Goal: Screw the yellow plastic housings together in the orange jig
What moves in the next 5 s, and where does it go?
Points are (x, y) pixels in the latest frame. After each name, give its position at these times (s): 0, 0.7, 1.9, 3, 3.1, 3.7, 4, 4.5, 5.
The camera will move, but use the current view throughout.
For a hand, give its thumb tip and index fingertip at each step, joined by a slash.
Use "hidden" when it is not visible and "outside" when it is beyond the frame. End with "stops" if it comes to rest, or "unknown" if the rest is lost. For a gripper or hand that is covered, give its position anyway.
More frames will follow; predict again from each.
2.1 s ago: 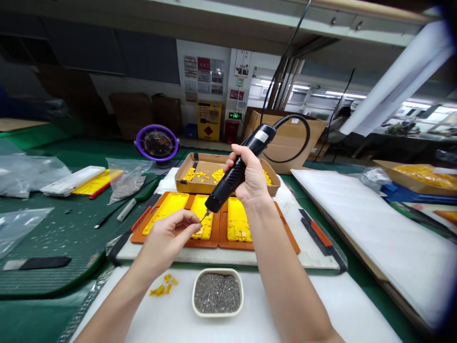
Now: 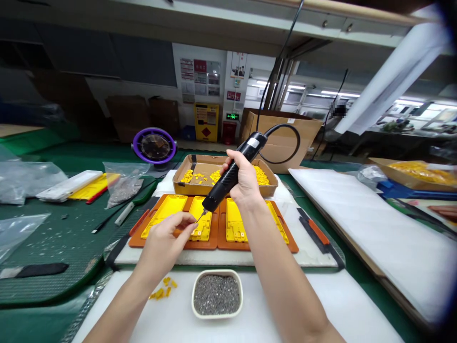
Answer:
black electric screwdriver: (234, 172) (238, 171) (263, 178) (249, 178) (248, 178) (261, 176) (274, 177) stops
left hand: (195, 226)/(194, 226) (197, 221)/(191, 222) (224, 286)/(223, 300) (221, 293)/(222, 301) (220, 295)/(222, 300) (227, 281)/(227, 293) (221, 248)/(221, 251) (222, 247)/(219, 252) (224, 252)/(223, 255)
right hand: (230, 150)/(234, 159) (237, 146)/(240, 156) (250, 165)/(253, 168) (232, 182)/(232, 178) (231, 184)/(231, 180) (247, 166)/(248, 168) (271, 153)/(269, 158) (269, 154)/(267, 158) (266, 157)/(263, 157)

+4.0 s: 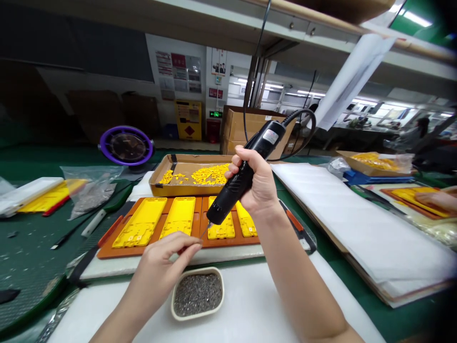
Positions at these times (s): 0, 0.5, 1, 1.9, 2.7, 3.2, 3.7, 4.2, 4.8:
black electric screwdriver: (246, 172) (244, 173) (243, 174) (251, 172) (256, 170) (257, 170) (262, 168) stops
small metal screw: (200, 242) (200, 242) (203, 245) (201, 246) (199, 247) (199, 246) (198, 241) (201, 252) (192, 237)
left hand: (200, 247)/(200, 250) (200, 246)/(198, 251) (203, 251)/(202, 254) (198, 251)/(200, 252) (202, 251)/(202, 249) (203, 251)/(203, 250) (198, 242)/(201, 244) (201, 252)/(201, 260) (189, 244)/(190, 235)
right hand: (241, 149)/(241, 153) (238, 150)/(238, 153) (234, 152)/(233, 153) (245, 147)/(245, 148) (249, 144)/(248, 147) (249, 145)/(248, 147) (253, 142)/(253, 145) (261, 139)/(258, 142) (259, 141)/(258, 142)

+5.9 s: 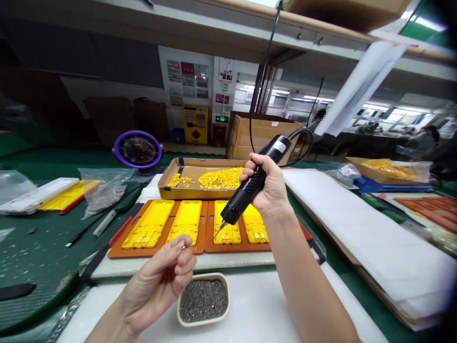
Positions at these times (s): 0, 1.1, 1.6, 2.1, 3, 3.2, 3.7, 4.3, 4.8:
black electric screwdriver: (255, 180) (255, 180) (253, 179) (254, 180) (245, 182) (246, 183) (248, 181) (258, 179) (249, 177)
small metal screw: (184, 246) (200, 248) (197, 253) (200, 249) (204, 242) (203, 244) (203, 242) (198, 237) hidden
left hand: (183, 250)/(184, 243) (204, 251)/(202, 253) (197, 257)/(192, 263) (202, 250)/(201, 262) (203, 247)/(202, 244) (203, 248)/(198, 252) (205, 249)/(202, 248) (198, 243)/(201, 241) (202, 246)/(200, 247)
right hand: (254, 155)/(256, 160) (255, 157)/(257, 164) (253, 158)/(255, 164) (252, 158)/(255, 164) (241, 160)/(243, 164) (238, 162)/(238, 163) (238, 161)/(239, 162) (254, 155)/(251, 158) (235, 166)/(237, 167)

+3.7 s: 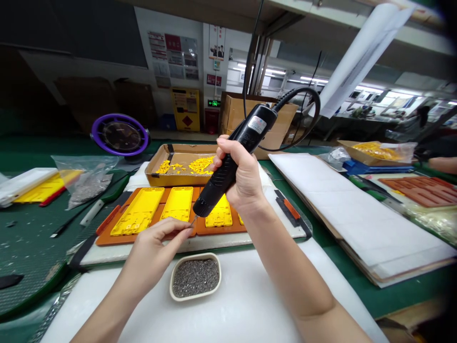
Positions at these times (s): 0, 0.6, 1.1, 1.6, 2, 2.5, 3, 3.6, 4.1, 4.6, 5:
black electric screwdriver: (234, 161) (245, 158) (237, 158) (236, 159) (227, 160) (221, 160) (221, 165) (224, 161) (219, 162) (256, 154) (253, 154)
left hand: (194, 232)/(193, 232) (187, 227)/(190, 225) (191, 229)/(190, 231) (188, 231)/(185, 234) (187, 232)/(184, 236) (188, 234)/(183, 239) (187, 233)/(184, 239) (190, 238)/(191, 240) (191, 241)/(191, 244) (186, 240)/(186, 246) (190, 234)/(186, 241)
right hand: (223, 139)/(225, 141) (239, 132)/(238, 136) (222, 146)/(225, 149) (220, 151)/(223, 150) (212, 155)/(214, 155) (206, 166)/(206, 160) (207, 182)/(205, 174) (207, 159)/(207, 157) (204, 164)/(206, 163) (250, 135)/(253, 144) (246, 136)/(249, 144)

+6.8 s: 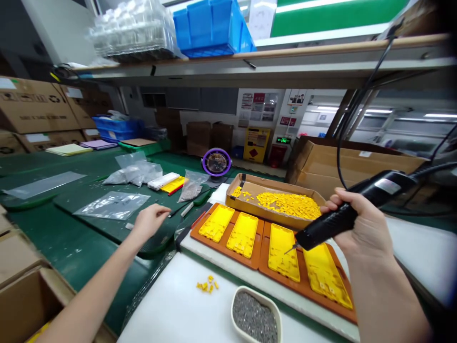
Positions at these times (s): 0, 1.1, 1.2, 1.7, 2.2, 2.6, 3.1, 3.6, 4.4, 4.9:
black electric screwdriver: (350, 212) (354, 210) (358, 212) (353, 210) (351, 210) (343, 211) (335, 213) (337, 215) (408, 233) (392, 232)
left hand: (174, 215)/(174, 215) (252, 311)/(253, 320) (250, 306)/(256, 316) (259, 309)/(256, 321) (260, 311)/(255, 324) (267, 289)/(264, 298) (268, 268)/(263, 272) (270, 270)/(265, 278) (265, 316)/(262, 327) unknown
right hand: (339, 193)/(345, 194) (350, 191)/(350, 194) (350, 191)/(350, 196) (343, 190)/(345, 197) (338, 189)/(341, 198) (332, 188)/(333, 199) (328, 188)/(328, 198) (331, 187)/(330, 196) (386, 213)/(390, 219) (371, 213)/(372, 217)

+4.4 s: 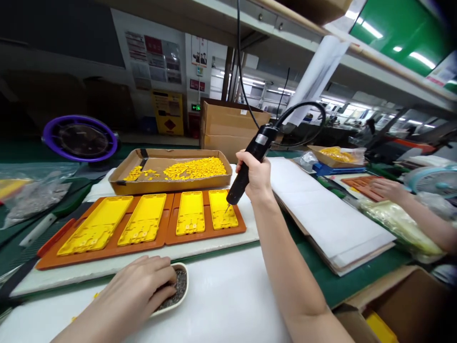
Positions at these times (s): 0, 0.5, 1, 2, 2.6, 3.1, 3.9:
black electric screwdriver: (251, 165) (246, 168) (232, 169) (219, 183) (207, 189) (251, 164) (241, 169)
right hand: (240, 155)/(243, 158) (234, 158)/(236, 161) (217, 175)/(219, 172) (206, 169)/(210, 165) (193, 175)/(199, 170) (235, 155)/(237, 156) (228, 162)/(230, 165)

